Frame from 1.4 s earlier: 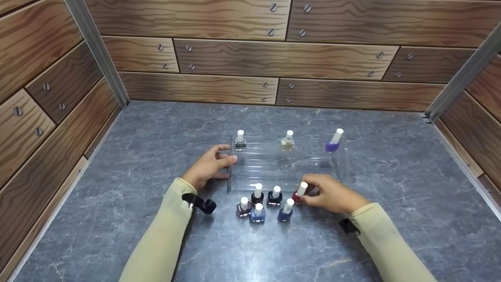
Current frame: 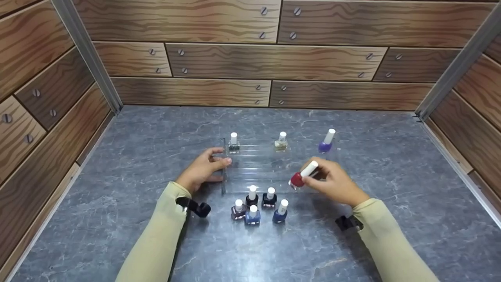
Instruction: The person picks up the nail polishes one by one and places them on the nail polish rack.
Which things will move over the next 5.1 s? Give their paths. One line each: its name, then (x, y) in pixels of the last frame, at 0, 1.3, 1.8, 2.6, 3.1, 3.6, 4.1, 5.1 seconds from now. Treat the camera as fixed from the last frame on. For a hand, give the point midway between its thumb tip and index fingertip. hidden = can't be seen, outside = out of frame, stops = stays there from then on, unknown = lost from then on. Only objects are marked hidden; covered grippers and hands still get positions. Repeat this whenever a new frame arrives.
red nail polish bottle: (302, 175) (336, 153) (333, 154) stops
right hand: (307, 180) (340, 156) (337, 157) (340, 156) (345, 151) (334, 159) (331, 161) (327, 171)

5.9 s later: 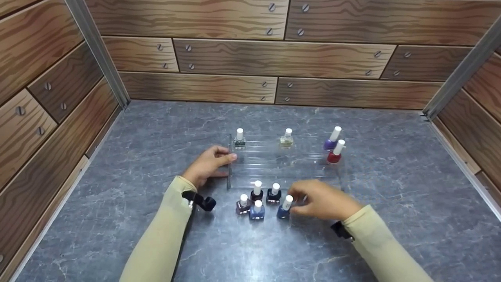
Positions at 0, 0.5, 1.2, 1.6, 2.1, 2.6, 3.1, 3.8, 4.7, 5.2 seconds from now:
navy blue nail polish bottle: (285, 208) (284, 207) (300, 179) (323, 143) (327, 144) (326, 147) (321, 150) (305, 155) (286, 154) (287, 155)
right hand: (296, 208) (291, 212) (306, 187) (323, 152) (327, 149) (327, 152) (324, 155) (309, 162) (290, 159) (325, 156)

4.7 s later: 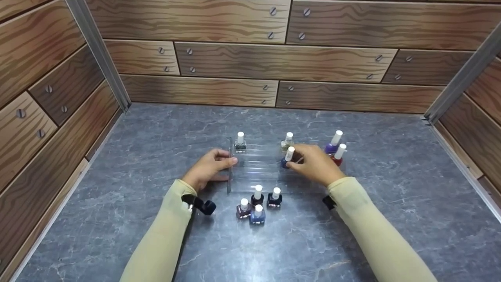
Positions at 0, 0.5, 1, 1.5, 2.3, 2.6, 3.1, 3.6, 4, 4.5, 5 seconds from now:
right hand: (291, 163) (326, 161) (327, 167) (324, 171) (322, 172) (321, 173) (315, 180) (286, 196) (277, 198) (285, 197) (285, 200)

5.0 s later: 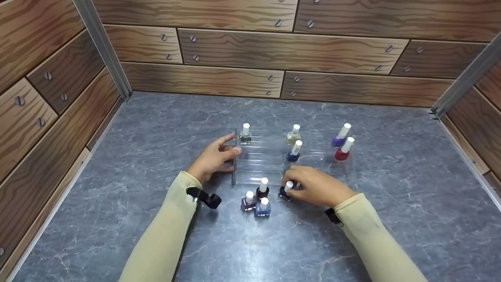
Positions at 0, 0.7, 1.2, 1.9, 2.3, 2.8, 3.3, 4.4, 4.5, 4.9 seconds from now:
black square nail polish bottle: (287, 191) (285, 191) (282, 192) (278, 186) (277, 169) (259, 149) (251, 151) (245, 152) stops
right hand: (291, 193) (289, 193) (286, 195) (284, 190) (283, 174) (266, 153) (256, 152) (255, 149) (259, 150) (293, 161)

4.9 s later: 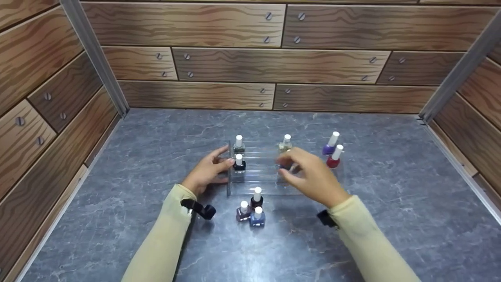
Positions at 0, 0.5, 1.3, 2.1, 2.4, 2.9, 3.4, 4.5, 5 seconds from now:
dark maroon nail polish bottle: (257, 198) (257, 198) (257, 198) (257, 198) (257, 198) (257, 197) (260, 198) (290, 181) (329, 169)
right hand: (285, 170) (319, 161) (322, 158) (293, 181) (274, 194) (260, 201) (263, 203) (291, 186) (328, 173)

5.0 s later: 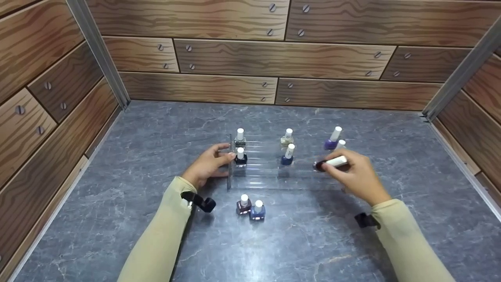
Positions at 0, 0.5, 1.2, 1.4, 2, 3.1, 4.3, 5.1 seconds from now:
dark maroon nail polish bottle: (330, 164) (343, 167) (341, 170) (339, 173) (337, 173) (341, 172) stops
right hand: (329, 168) (342, 171) (340, 174) (339, 176) (338, 177) (363, 165) (299, 171) (267, 214)

